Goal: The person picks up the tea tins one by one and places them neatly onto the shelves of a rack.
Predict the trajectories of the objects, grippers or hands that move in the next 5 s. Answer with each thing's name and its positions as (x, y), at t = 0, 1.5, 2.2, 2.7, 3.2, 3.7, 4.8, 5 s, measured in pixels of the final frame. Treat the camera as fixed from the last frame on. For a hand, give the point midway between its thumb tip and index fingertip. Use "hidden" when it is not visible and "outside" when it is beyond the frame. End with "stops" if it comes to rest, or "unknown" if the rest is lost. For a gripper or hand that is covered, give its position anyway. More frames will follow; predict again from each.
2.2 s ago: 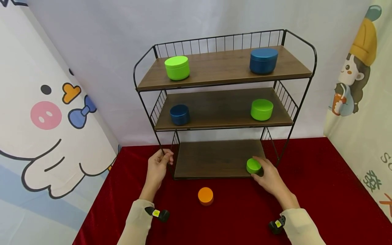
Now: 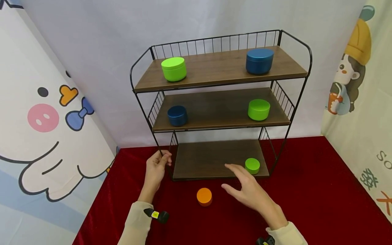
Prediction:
right hand: (219, 172) (201, 191) (199, 195) stops

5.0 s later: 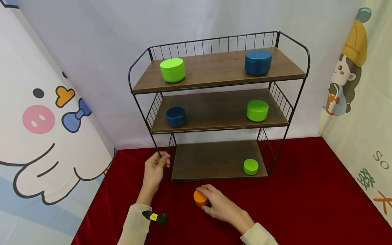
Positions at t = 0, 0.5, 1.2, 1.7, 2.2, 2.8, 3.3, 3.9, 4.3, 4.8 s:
small orange tea tin: (201, 197) (200, 195) (195, 190) (192, 184) (190, 179) (189, 173) (187, 171) (186, 170) stops
right hand: (197, 193) (197, 190) (192, 187) (189, 181) (187, 176) (186, 171) (183, 168) unknown

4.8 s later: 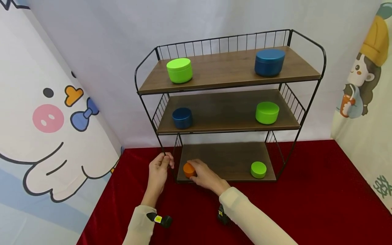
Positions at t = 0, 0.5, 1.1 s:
right hand: (187, 166) (187, 167) (198, 170)

